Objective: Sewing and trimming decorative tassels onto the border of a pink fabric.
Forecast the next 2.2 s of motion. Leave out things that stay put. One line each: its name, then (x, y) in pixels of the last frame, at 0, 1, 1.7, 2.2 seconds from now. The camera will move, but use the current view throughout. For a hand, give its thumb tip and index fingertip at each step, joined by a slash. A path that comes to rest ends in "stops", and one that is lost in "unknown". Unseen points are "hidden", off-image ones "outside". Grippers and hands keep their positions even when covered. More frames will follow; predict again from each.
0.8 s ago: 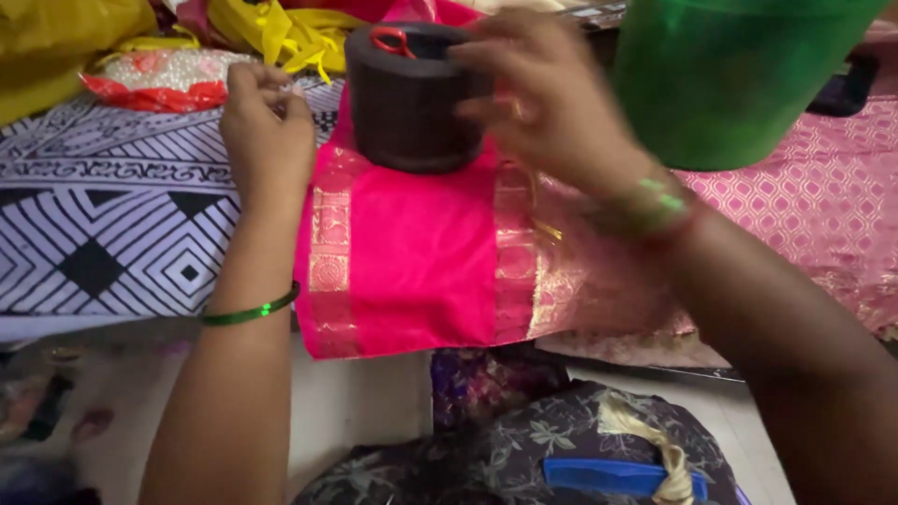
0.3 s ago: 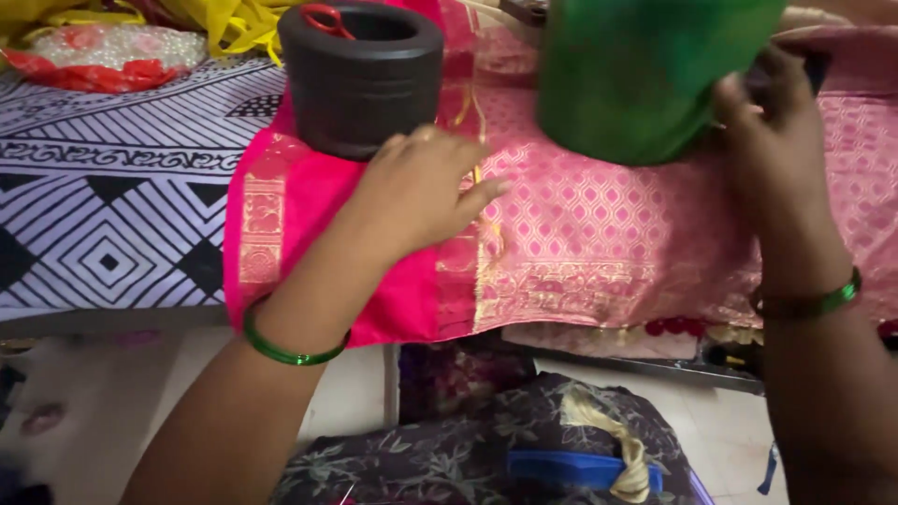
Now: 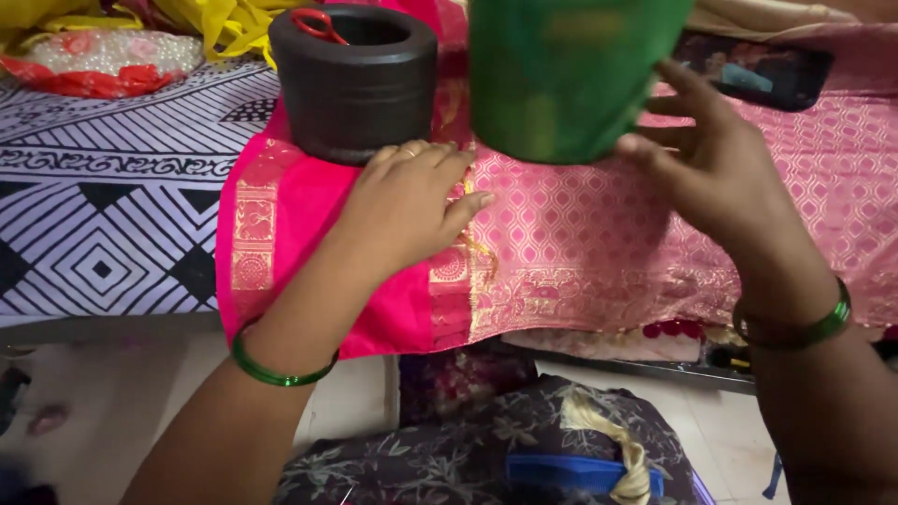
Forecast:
black cylindrical pot: (355, 84) hidden (391, 129) hidden
left hand: (485, 200)/(469, 159) (441, 189)/(384, 165) (397, 434)/(391, 430) (442, 477)/(436, 475)

